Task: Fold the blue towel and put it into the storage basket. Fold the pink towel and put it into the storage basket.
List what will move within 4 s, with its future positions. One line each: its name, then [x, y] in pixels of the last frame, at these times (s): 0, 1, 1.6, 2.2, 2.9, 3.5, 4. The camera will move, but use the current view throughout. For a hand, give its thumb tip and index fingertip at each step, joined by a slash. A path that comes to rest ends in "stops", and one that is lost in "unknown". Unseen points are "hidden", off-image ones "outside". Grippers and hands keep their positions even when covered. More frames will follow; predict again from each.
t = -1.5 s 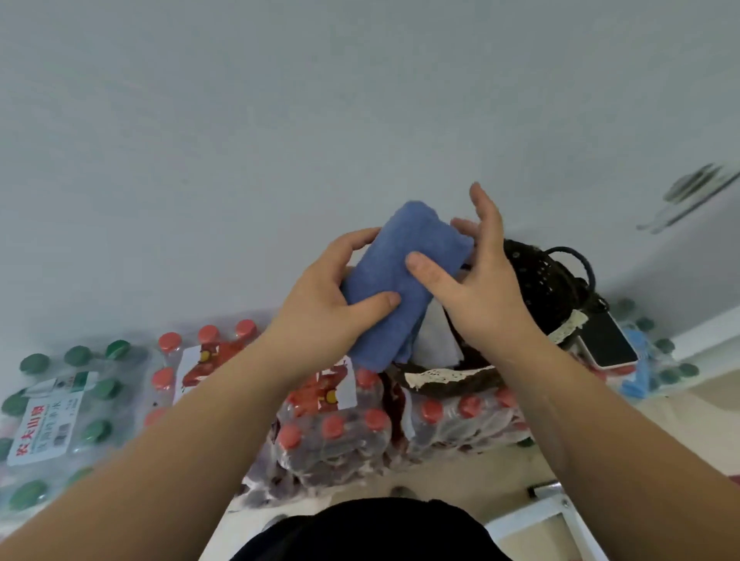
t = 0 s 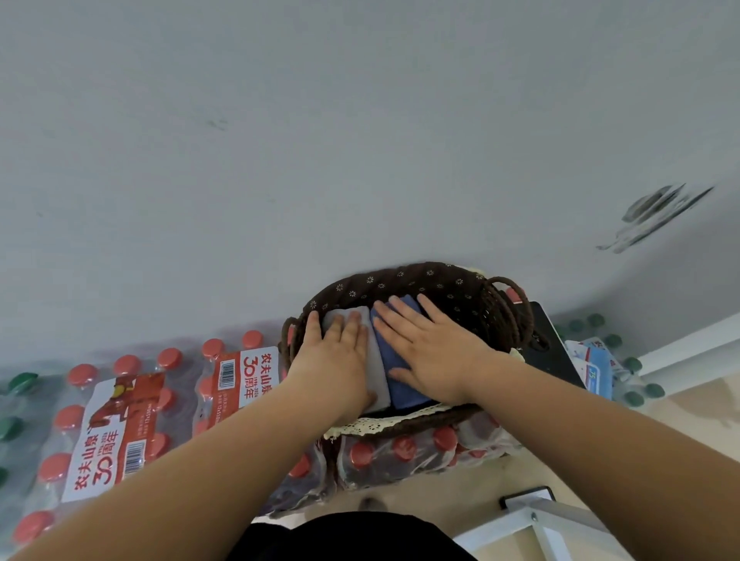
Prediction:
pink towel: hidden hidden outside outside outside [535, 557] outside
left hand: [376, 382]/[367, 315] [379, 379]/[371, 310] [466, 459]/[481, 397] outside outside [524, 547]/[505, 539] [264, 528]/[257, 536]
right hand: [388, 367]/[376, 315] [383, 356]/[387, 301] [492, 475]/[517, 422] outside outside [605, 551]/[596, 522] [326, 531]/[336, 560]

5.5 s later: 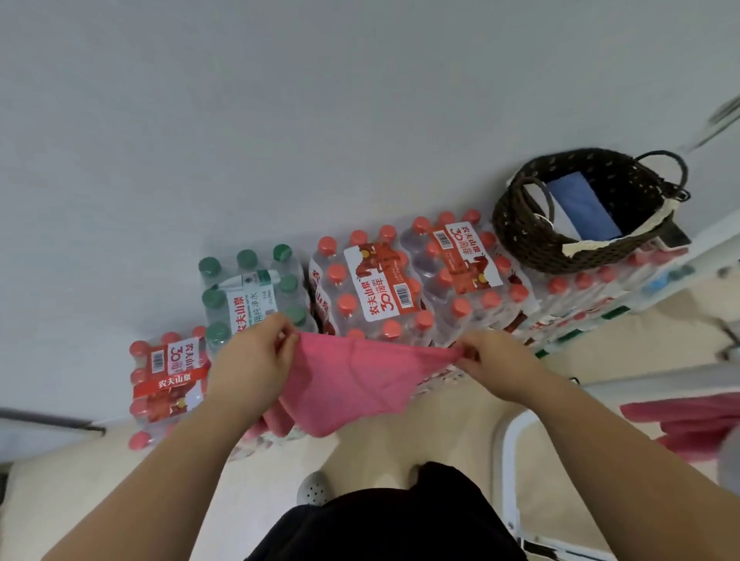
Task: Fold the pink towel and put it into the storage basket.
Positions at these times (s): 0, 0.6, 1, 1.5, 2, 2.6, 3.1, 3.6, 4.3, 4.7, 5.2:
pink towel: [353, 376] [415, 283] [398, 291] [406, 291] [404, 287] [389, 288] [382, 287] [360, 286] [358, 288] stops
left hand: [292, 331]/[292, 337] [379, 194]/[372, 197] [358, 270]/[341, 238] [314, 331]/[308, 338] [258, 278]/[258, 276] [251, 296]/[226, 305] [220, 308]/[213, 308] [183, 261]/[186, 258] [214, 359]/[197, 373] [192, 390]/[186, 392] [202, 397]/[199, 358]
right hand: [456, 358]/[457, 362] [508, 178]/[511, 173] [426, 262]/[429, 228] [421, 269]/[422, 229] [409, 285]/[403, 243] [403, 276]/[403, 247] [265, 347]/[280, 333] [221, 318]/[224, 324] [207, 317]/[217, 282] [174, 336]/[180, 298] [196, 315]/[197, 306]

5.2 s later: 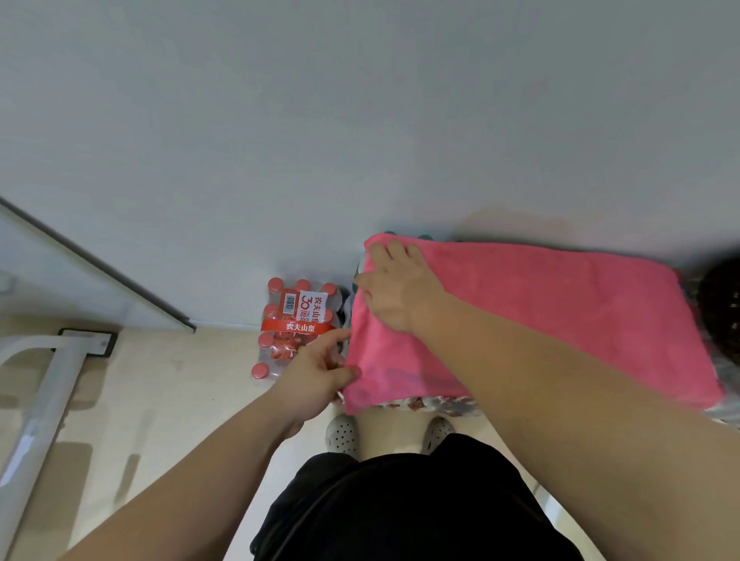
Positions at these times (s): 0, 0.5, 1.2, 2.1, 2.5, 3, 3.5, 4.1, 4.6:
pink towel: [526, 322] [531, 326] [522, 320] [569, 331] [601, 330] [597, 335] [621, 335] [601, 334] [607, 350]
left hand: [357, 374]/[362, 334] [364, 374]/[374, 331] [351, 360]/[350, 343] [603, 383]/[616, 367] [625, 377]/[636, 359] [690, 385]/[686, 369] outside [596, 327]/[556, 282] [598, 379]/[548, 331]
right hand: [366, 289]/[361, 277] [393, 269]/[377, 256] [378, 242]/[379, 210] [599, 291]/[582, 263] [616, 291]/[600, 250] [656, 318]/[648, 283] [678, 305]/[669, 272] [610, 312]/[625, 268] [641, 361]/[636, 313]

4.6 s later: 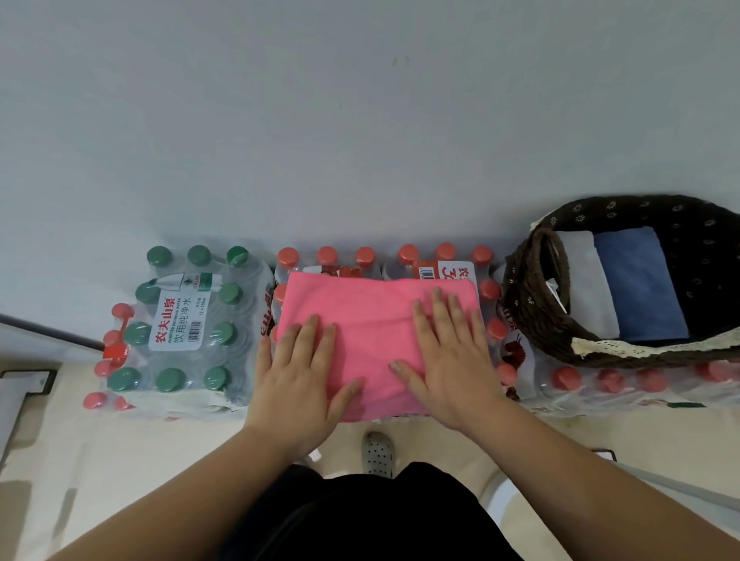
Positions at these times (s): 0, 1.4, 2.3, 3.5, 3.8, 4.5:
pink towel: [376, 345] [370, 389] [175, 548] [192, 454] [230, 384] [251, 329]
left hand: [356, 379]/[325, 331] [285, 342]/[279, 339] [46, 507]/[36, 504] [63, 398]/[78, 372] [108, 308]/[126, 312] [151, 256]/[152, 252]
right hand: [394, 354]/[421, 300] [442, 340]/[439, 337] [315, 493]/[292, 504] [328, 415]/[320, 379] [344, 317]/[338, 314] [336, 247]/[333, 245]

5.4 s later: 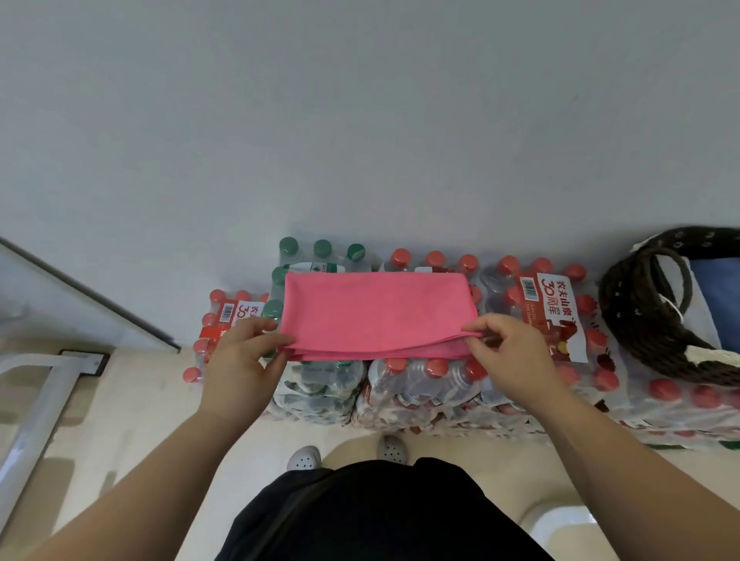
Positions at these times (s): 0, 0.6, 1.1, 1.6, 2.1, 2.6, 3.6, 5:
pink towel: [379, 315] [372, 317] [380, 317] [366, 309] [364, 309] [371, 310] [436, 302] [429, 312]
left hand: [285, 354]/[290, 341] [342, 306]/[330, 272] [365, 323]/[337, 274] [361, 323]/[331, 265] [307, 302]/[278, 265] [302, 305]/[290, 287] [435, 269]/[429, 246] [470, 335]/[467, 291]
right hand: [468, 340]/[463, 334] [386, 295]/[399, 261] [401, 315]/[433, 270] [372, 315]/[397, 268] [325, 311]/[365, 264] [327, 314]/[366, 271] [449, 304]/[468, 269] [455, 290]/[450, 253]

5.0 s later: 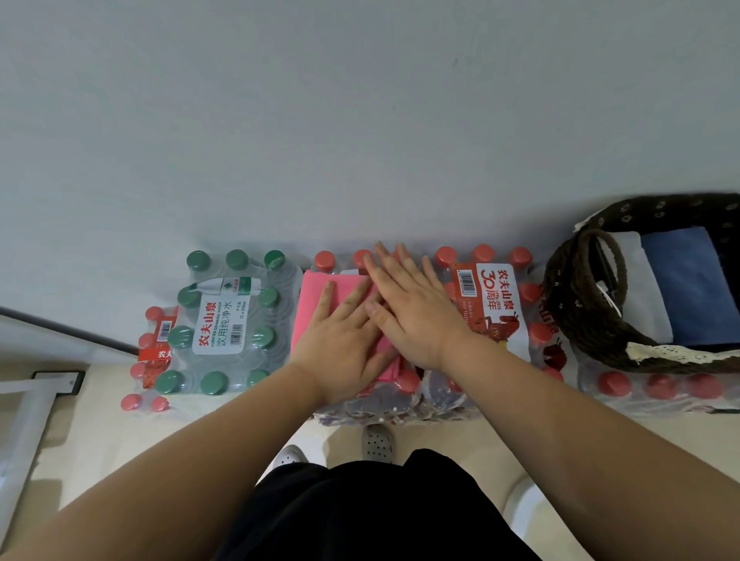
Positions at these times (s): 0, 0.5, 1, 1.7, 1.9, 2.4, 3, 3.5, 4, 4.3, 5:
pink towel: [347, 326] [347, 323] [352, 328] [362, 309] [359, 318] [363, 304] [356, 315] [368, 308] [393, 317] [404, 314] outside
left hand: [395, 347]/[393, 295] [323, 325]/[296, 290] [331, 313]/[331, 303] [344, 306]/[334, 280] [348, 306]/[337, 290] [350, 313]/[344, 287] [357, 363]/[344, 308] [365, 311]/[362, 268] [392, 318]/[411, 278] [401, 310]/[433, 267] outside
right hand: [368, 301]/[368, 255] [329, 349]/[322, 289] [334, 352]/[364, 295] [332, 361]/[344, 320] [365, 327]/[363, 245] [366, 326]/[376, 278] [359, 324]/[371, 273] [371, 313]/[386, 266] [399, 330]/[419, 284] [417, 331]/[444, 282] outside

